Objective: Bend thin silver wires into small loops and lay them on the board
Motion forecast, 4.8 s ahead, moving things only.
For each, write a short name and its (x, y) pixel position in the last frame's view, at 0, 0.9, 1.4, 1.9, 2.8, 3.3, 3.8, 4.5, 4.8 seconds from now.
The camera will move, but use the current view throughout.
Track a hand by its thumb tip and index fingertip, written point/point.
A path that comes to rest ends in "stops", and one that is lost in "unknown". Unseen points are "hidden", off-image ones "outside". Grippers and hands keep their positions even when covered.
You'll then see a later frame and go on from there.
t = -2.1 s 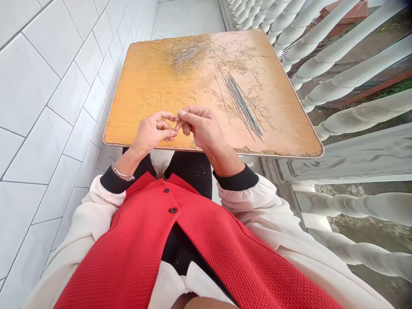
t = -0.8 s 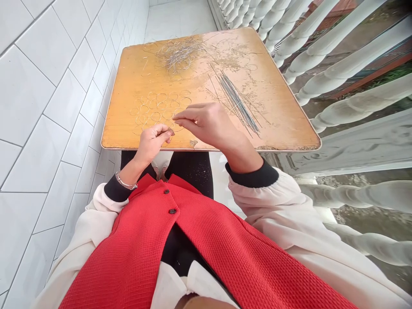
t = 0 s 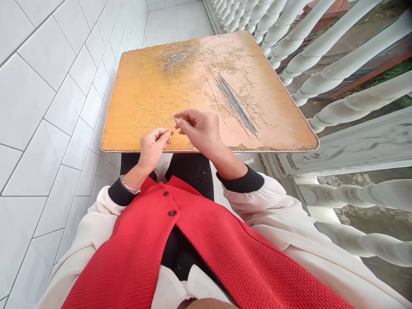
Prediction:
thin silver wire loop: (174, 125) (174, 126) (172, 130) (176, 130) (172, 131) (171, 132) (169, 136) (173, 151) (171, 152)
right hand: (171, 118)/(174, 119) (173, 114)/(177, 124) (170, 120)/(173, 128) (170, 122)/(179, 131) (167, 128)/(178, 135) (167, 138)/(174, 143) (165, 141)/(174, 145) stops

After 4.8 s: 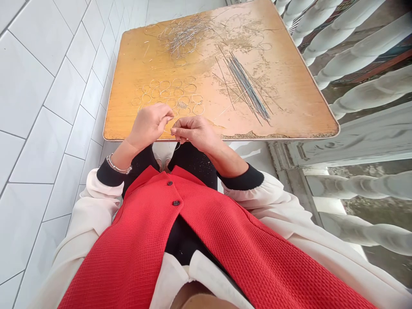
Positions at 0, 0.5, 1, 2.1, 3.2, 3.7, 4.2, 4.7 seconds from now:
thin silver wire loop: (175, 140) (175, 125) (176, 124) (178, 122) (180, 118) (179, 120) (177, 116) (177, 117)
left hand: (170, 118)/(170, 120) (167, 120)/(171, 121) (175, 122)/(172, 126) (178, 125)/(179, 123) (177, 127)/(178, 129) (177, 124)/(176, 127) (178, 119)/(176, 127) (176, 123)/(175, 127)
right hand: (167, 130)/(177, 136) (174, 127)/(180, 134) (175, 121)/(180, 129) (174, 115)/(183, 125) (177, 106)/(182, 115) (182, 105)/(180, 113) (171, 109)/(178, 114) (173, 107)/(178, 112)

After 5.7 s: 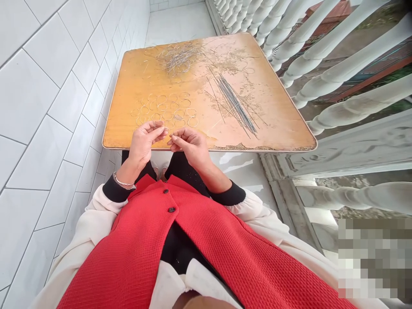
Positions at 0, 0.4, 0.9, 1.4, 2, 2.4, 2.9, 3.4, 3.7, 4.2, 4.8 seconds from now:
left hand: (165, 128)/(162, 126) (165, 128)/(163, 123) (171, 134)/(167, 136) (173, 133)/(170, 140) (166, 128)/(171, 133) (172, 137)/(168, 137) (171, 138)/(169, 138) (170, 127)/(167, 134) (171, 123)/(168, 134) (169, 124)/(172, 122) (169, 123)/(171, 125)
right hand: (169, 136)/(172, 139) (168, 137)/(170, 140) (170, 136)/(173, 140) (170, 130)/(177, 138) (171, 126)/(177, 136) (172, 128)/(180, 136) (169, 129)/(179, 137) (167, 133)/(177, 137) (167, 136)/(174, 140) (169, 139)/(174, 143) (171, 136)/(175, 140)

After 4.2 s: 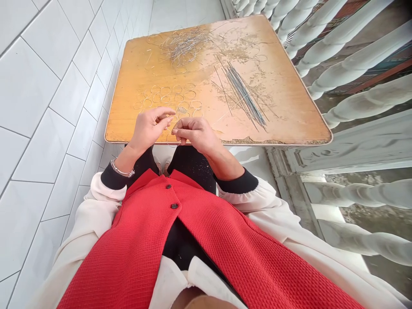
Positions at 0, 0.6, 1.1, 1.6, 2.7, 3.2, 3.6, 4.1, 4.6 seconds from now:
left hand: (173, 116)/(175, 114) (172, 115)/(175, 118) (173, 129)/(170, 131) (174, 129)/(172, 133) (174, 128)/(174, 132) (172, 129)/(172, 133) (173, 131)/(172, 135) (173, 126)/(169, 132) (175, 124)/(170, 132)
right hand: (172, 133)/(177, 137) (174, 129)/(179, 133) (170, 127)/(176, 132) (171, 114)/(176, 123) (169, 113)/(173, 119) (170, 110)/(175, 119) (169, 111)/(178, 121) (174, 112)/(174, 120) (173, 128)/(172, 130)

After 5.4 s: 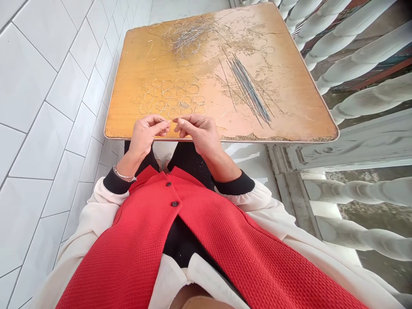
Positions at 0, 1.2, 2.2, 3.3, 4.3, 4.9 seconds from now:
thin silver wire loop: (173, 122) (166, 127) (169, 129) (179, 133) (206, 117) (209, 85)
left hand: (172, 118)/(166, 124) (168, 115)/(161, 121) (172, 125)/(165, 128) (176, 138)/(175, 142) (178, 121)/(176, 120) (162, 117)/(160, 117)
right hand: (175, 119)/(174, 125) (166, 132)/(167, 138) (168, 131)/(169, 137) (183, 121)/(179, 129) (209, 108)/(212, 116) (208, 80)/(213, 81)

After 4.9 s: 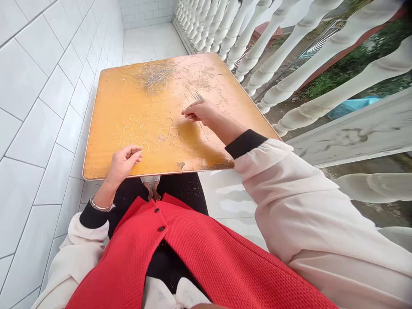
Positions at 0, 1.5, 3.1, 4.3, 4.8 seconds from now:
curved silver wire piece: (124, 82) (124, 82) (121, 101) (157, 69) (156, 41)
left hand: (142, 152)/(141, 150) (127, 138)/(127, 137) (115, 133)/(119, 134) (114, 137)/(118, 137) (113, 137)/(117, 138)
right hand: (179, 112)/(184, 113) (187, 116)/(178, 107) (121, 104)/(126, 101) (158, 62)/(160, 64) (152, 33)/(159, 37)

